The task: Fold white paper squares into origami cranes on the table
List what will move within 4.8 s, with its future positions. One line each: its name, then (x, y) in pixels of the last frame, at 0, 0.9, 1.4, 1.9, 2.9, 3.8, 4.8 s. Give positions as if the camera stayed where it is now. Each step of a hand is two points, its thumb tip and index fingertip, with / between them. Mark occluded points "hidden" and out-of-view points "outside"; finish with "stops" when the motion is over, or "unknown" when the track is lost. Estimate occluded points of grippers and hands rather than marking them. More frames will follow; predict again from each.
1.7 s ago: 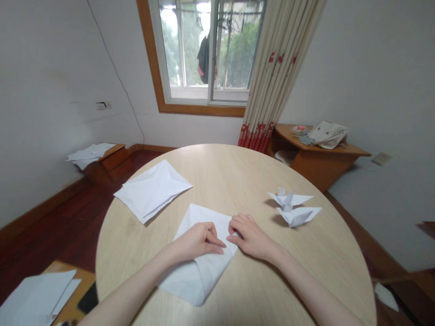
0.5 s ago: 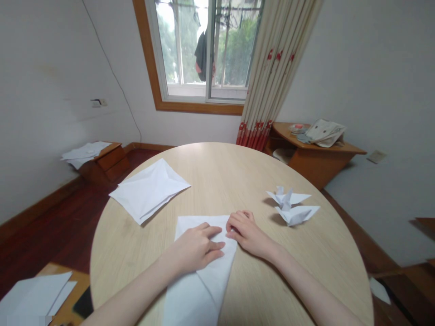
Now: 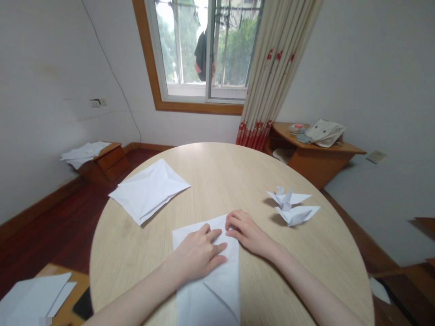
white square sheet of origami paper: (207, 267) (208, 264) (209, 265) (209, 265) (208, 266) (209, 266) (205, 255)
left hand: (225, 258)/(225, 250) (224, 250)/(223, 243) (225, 251)/(223, 243) (223, 251)/(223, 244) (223, 250)/(222, 245) (223, 249)/(222, 247) (221, 243)/(226, 237)
right hand: (228, 230)/(228, 233) (232, 236)/(247, 245) (233, 237)/(244, 246) (234, 234)/(240, 242) (231, 219)/(235, 225) (230, 209)/(235, 217) (226, 213)/(228, 217)

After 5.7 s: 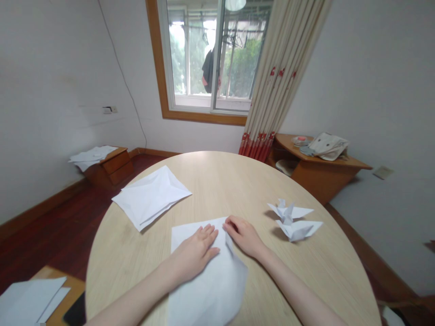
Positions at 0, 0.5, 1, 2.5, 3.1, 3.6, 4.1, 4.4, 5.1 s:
white square sheet of origami paper: (205, 269) (205, 267) (207, 264) (205, 239) (204, 229) (206, 225) (207, 223) (209, 224) (212, 225)
left hand: (218, 249)/(220, 233) (222, 265)/(218, 231) (221, 261)/(219, 226) (221, 258)/(226, 239) (219, 252)/(221, 234) (213, 243)/(215, 229) (211, 242)/(212, 227) (209, 243)/(214, 228) (200, 239)/(207, 225)
right hand: (225, 224)/(227, 230) (227, 222)/(230, 228) (235, 226)/(227, 221) (232, 234)/(224, 222) (230, 236)/(226, 235) unknown

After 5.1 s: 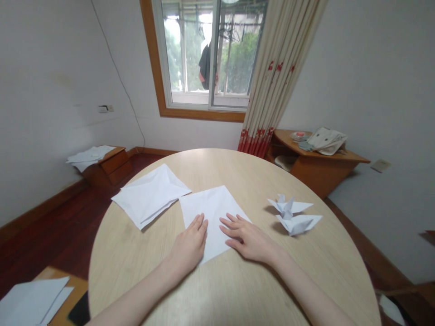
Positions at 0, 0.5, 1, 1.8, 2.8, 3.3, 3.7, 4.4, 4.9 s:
white square sheet of origami paper: (212, 222) (216, 218) (218, 219) (218, 219) (219, 214) (221, 215) (223, 217) (224, 221) (223, 224)
left hand: (200, 235)/(208, 222) (220, 252)/(216, 226) (218, 251)/(219, 237) (219, 252)/(220, 238) (209, 233)/(216, 236) (214, 234)/(214, 235) (215, 237)/(212, 239) (216, 242)/(217, 241) (214, 250)/(225, 242)
right hand: (227, 242)/(217, 229) (225, 253)/(218, 226) (230, 253)/(221, 227) (231, 251)/(222, 233) (237, 236)/(230, 234) (238, 220)/(239, 222) (238, 215)/(233, 209) (227, 228)/(228, 229) (230, 228)/(227, 232)

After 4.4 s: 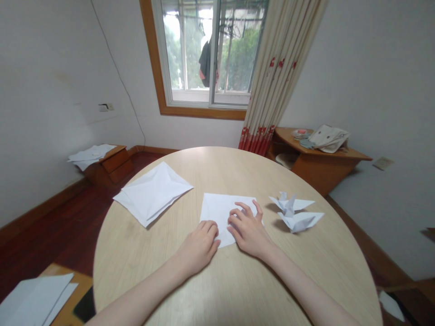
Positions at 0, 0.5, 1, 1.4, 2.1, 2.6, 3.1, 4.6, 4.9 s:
white square sheet of origami paper: (226, 219) (225, 221) (224, 225) (223, 226) (221, 229) (217, 228) (213, 227) (210, 221) (210, 221)
left hand: (218, 239)/(219, 239) (216, 247)/(227, 239) (220, 259)/(228, 245) (222, 261)/(230, 244) (224, 260)/(228, 246) (222, 259)/(228, 243) (221, 256)/(225, 238) (213, 240)/(223, 233) (213, 241)/(222, 233)
right hand: (229, 225)/(229, 227) (232, 226)/(229, 230) (233, 230)/(230, 234) (233, 231)/(229, 235) (231, 229)/(227, 234) (227, 227)/(225, 232) (224, 225)/(216, 220) (232, 232)/(238, 243) (233, 238)/(237, 247)

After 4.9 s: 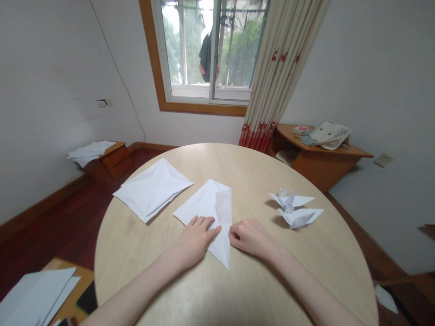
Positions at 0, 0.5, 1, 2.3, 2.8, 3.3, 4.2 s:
left hand: (212, 236)/(222, 229) (213, 237)/(221, 229) (213, 236)/(222, 229) (207, 237)/(221, 229) (209, 238)/(221, 230) (213, 236)/(221, 231) (217, 241)/(217, 220)
right hand: (233, 233)/(236, 242) (232, 245)/(235, 254) (235, 258)/(234, 265) (232, 226)/(237, 235) (233, 244)/(235, 252) (235, 263)/(236, 270) (227, 223)/(217, 209)

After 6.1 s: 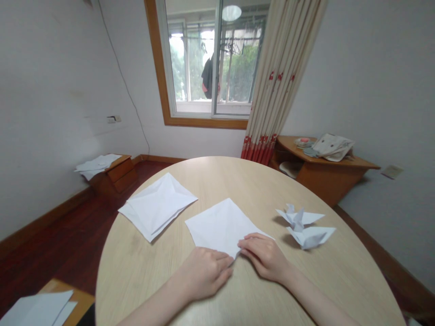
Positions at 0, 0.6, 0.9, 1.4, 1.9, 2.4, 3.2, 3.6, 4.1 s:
white square sheet of origami paper: (223, 233) (216, 240) (217, 239) (219, 235) (219, 240) (214, 259) (212, 258) (211, 264) (212, 281)
left hand: (233, 271)/(233, 271) (228, 261)/(224, 269) (220, 245)/(219, 255) (221, 243)/(216, 237) (213, 240)/(221, 226) (221, 262)/(237, 267) (229, 266)/(229, 263) (228, 268)/(228, 263) (226, 277)/(240, 267)
right hand: (245, 251)/(239, 251) (244, 249)/(247, 251) (246, 241)/(250, 250) (249, 236)/(251, 247) (248, 238)/(250, 249) (242, 252)/(248, 262) (242, 258)/(244, 263) (242, 257)/(245, 261) (244, 256)/(246, 259)

